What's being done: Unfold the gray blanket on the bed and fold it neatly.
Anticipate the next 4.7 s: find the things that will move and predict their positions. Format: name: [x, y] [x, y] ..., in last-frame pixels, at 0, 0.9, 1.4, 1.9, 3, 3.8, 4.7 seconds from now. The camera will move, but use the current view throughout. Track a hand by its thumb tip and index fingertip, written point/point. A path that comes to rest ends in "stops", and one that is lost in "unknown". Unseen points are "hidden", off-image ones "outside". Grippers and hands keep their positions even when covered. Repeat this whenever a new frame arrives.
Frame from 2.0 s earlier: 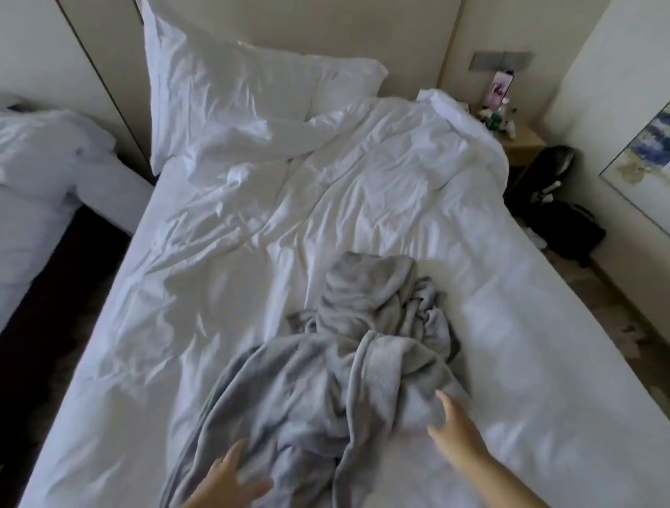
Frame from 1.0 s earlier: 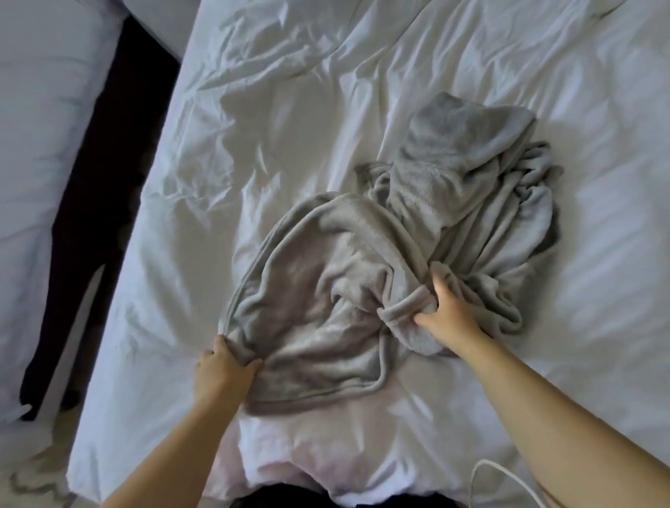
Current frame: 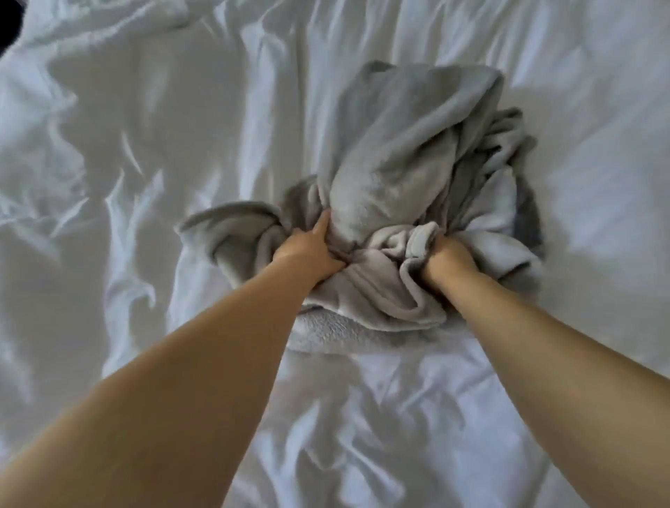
gray fleece blanket: [393, 209] [351, 451] hidden hidden [284, 192] [214, 30] hidden
left hand: [350, 260]/[328, 206] outside unknown
right hand: [413, 255]/[420, 236] outside unknown

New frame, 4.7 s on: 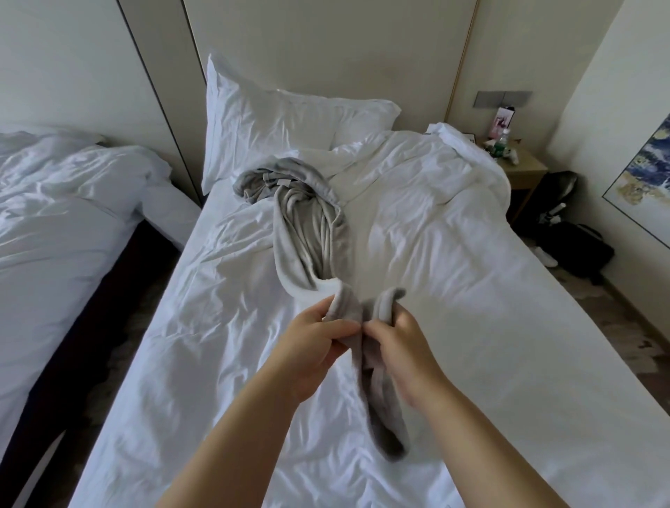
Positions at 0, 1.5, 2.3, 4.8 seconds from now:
gray fleece blanket: [319, 267] [319, 267] [299, 291] outside
left hand: [357, 326]/[370, 306] [338, 308]/[362, 318] [192, 330]/[202, 311] outside
right hand: [362, 323]/[352, 319] [357, 300]/[348, 284] [413, 353]/[405, 350] unknown

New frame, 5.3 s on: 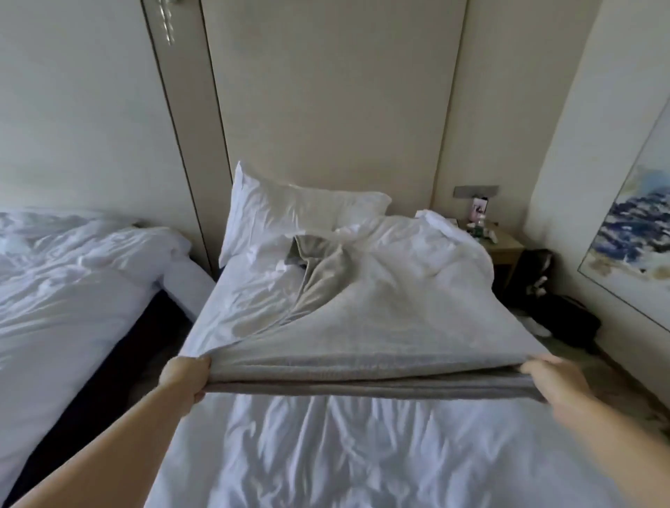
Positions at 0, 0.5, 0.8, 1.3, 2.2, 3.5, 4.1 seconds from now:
gray fleece blanket: [366, 325] [352, 454] outside outside [331, 491] [330, 463] [328, 377]
left hand: [208, 356]/[202, 375] outside outside outside outside/[178, 498] outside [237, 399]/[234, 398]
right hand: [518, 370]/[517, 364] outside outside outside outside outside [440, 394]/[439, 389]

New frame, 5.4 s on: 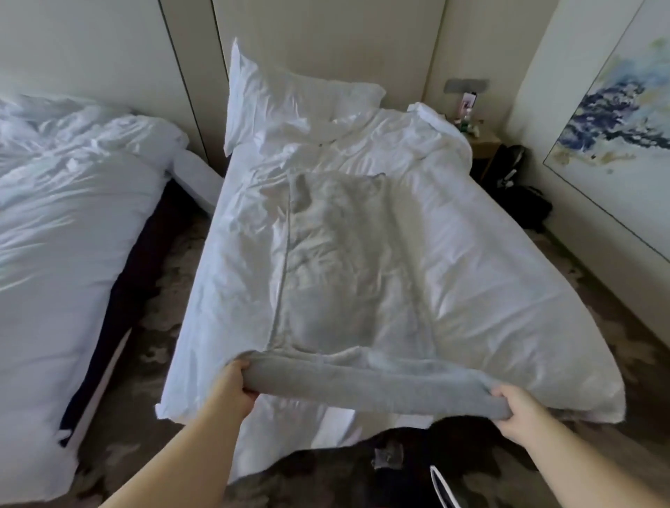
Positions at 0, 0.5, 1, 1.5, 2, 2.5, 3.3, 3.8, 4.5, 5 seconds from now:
gray fleece blanket: [351, 309] [353, 315] [357, 350] [356, 349] [354, 302] [350, 271] [350, 275] [351, 276] [350, 272] [351, 279]
left hand: [252, 363]/[252, 356] [246, 376]/[242, 373] [247, 440]/[238, 430] [247, 447]/[237, 437] [254, 366]/[248, 361] [278, 286]/[283, 285] [285, 325]/[283, 332] [293, 375]/[283, 394] [299, 328]/[307, 340] [298, 327]/[296, 346]
right hand: [493, 400]/[496, 394] [502, 392]/[498, 386] [502, 440]/[500, 424] [496, 451]/[498, 437] [488, 372]/[485, 359] [444, 293]/[435, 299] [436, 317]/[431, 322] [439, 385]/[434, 382] [422, 354]/[424, 352] [425, 362]/[415, 371]

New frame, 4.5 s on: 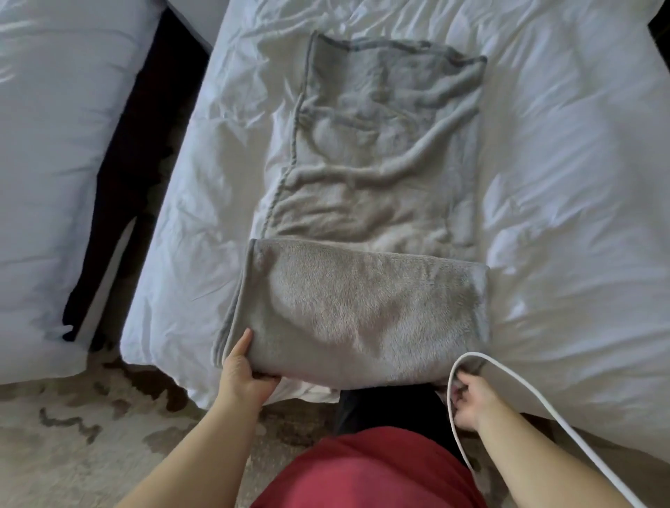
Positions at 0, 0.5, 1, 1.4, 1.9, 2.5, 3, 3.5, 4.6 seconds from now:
gray fleece blanket: [372, 225] [367, 243] [364, 246] [366, 265] [340, 377] [324, 437] [338, 369] [349, 308] [357, 280]
left hand: [264, 322]/[279, 334] [251, 339]/[253, 353] [246, 351]/[244, 362] [219, 361]/[229, 365] [167, 496]/[176, 486] outside unknown
right hand: [450, 372]/[453, 376] [451, 398]/[431, 401] [460, 354]/[442, 353] [508, 403]/[498, 386] outside outside unknown

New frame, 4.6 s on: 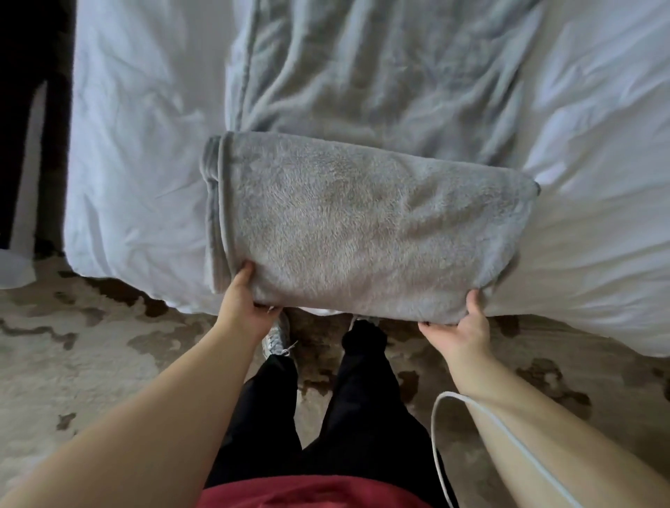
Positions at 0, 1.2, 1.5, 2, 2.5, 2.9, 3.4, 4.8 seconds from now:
gray fleece blanket: [372, 173] hidden hidden [456, 89] [394, 242] [383, 304] [497, 177] hidden

